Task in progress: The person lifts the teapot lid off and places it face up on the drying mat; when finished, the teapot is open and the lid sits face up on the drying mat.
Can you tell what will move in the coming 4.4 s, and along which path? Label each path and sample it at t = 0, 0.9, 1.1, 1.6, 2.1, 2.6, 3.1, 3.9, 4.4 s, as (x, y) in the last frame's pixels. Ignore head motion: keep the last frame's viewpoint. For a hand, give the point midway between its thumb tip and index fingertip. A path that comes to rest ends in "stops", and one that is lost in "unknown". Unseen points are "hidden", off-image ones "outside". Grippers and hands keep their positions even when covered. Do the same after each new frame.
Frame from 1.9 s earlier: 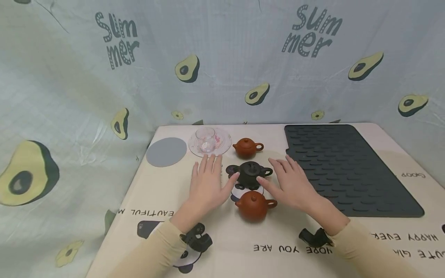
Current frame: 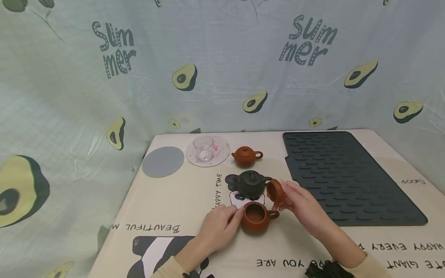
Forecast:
larger red-brown clay teapot lid: (275, 191) (293, 181) (303, 178) (334, 162) (365, 157) (371, 161) stops
right hand: (272, 189) (297, 176) (307, 172) (335, 156) (357, 157) (372, 165) (373, 164) (369, 156) (337, 149)

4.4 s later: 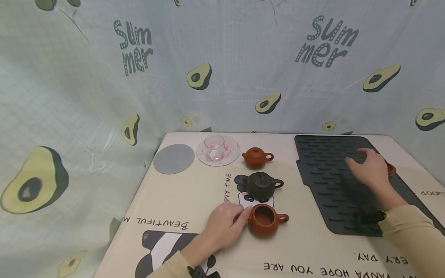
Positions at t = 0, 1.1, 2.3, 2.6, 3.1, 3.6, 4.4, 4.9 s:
left hand: (243, 216) (243, 191) (242, 183) stops
right hand: (352, 154) (288, 154) (260, 178) (258, 179) (259, 178) (259, 177) (259, 177) (262, 168)

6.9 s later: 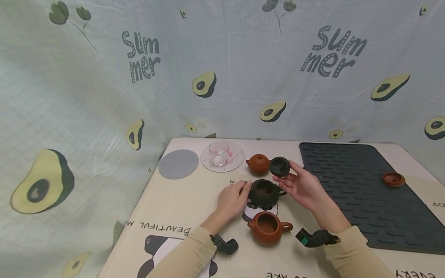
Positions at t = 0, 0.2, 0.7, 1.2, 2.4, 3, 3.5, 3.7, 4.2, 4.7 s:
black clay teapot lid: (280, 167) (281, 166) (281, 166) (284, 165) (312, 165) (328, 162) (339, 164) (343, 163) (354, 166) (365, 174)
right hand: (283, 161) (284, 161) (285, 160) (282, 162) (301, 160) (318, 157) (332, 158) (336, 158) (349, 158) (365, 170)

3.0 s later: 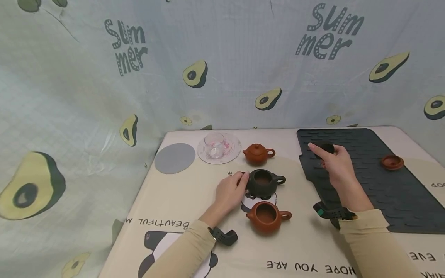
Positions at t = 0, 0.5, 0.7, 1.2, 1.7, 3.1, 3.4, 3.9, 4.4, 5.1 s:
black clay teapot lid: (325, 150) (337, 151) (341, 150) (352, 152) (363, 159) (356, 166) stops
left hand: (243, 179) (243, 179) (243, 179) (243, 178) (243, 179) (243, 180) (242, 180) (240, 180) (240, 180) (237, 168)
right hand: (315, 145) (330, 145) (334, 145) (347, 144) (364, 155) (358, 165) (358, 165) (358, 164) (358, 162) (335, 145)

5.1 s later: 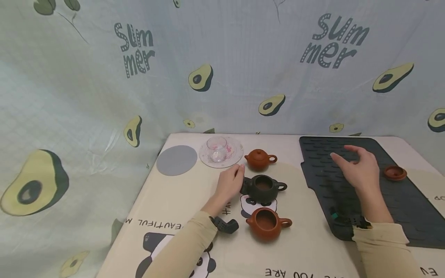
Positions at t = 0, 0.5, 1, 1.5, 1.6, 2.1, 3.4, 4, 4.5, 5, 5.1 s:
smaller red-brown clay teapot lid: (258, 154) (258, 154) (258, 154) (258, 154) (258, 154) (259, 156) (259, 154) (262, 152) (271, 153) (287, 153) (290, 153)
left hand: (239, 171) (241, 160) stops
right hand: (337, 151) (314, 155) (289, 159) (266, 152) (262, 152) (256, 155) (257, 152) (260, 148) (271, 147) (286, 150) (289, 150)

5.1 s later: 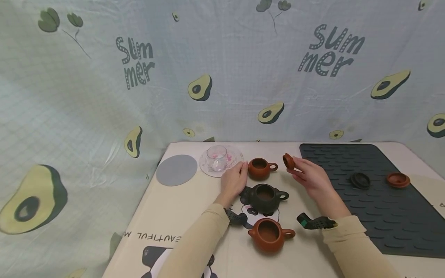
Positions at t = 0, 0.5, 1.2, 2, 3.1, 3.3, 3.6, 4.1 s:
smaller red-brown clay teapot lid: (289, 162) (300, 161) (307, 157) (311, 159) (334, 174) (331, 176) stops
right hand: (288, 158) (300, 158) (312, 154) (315, 156) (331, 173) (329, 175) (328, 177) unknown

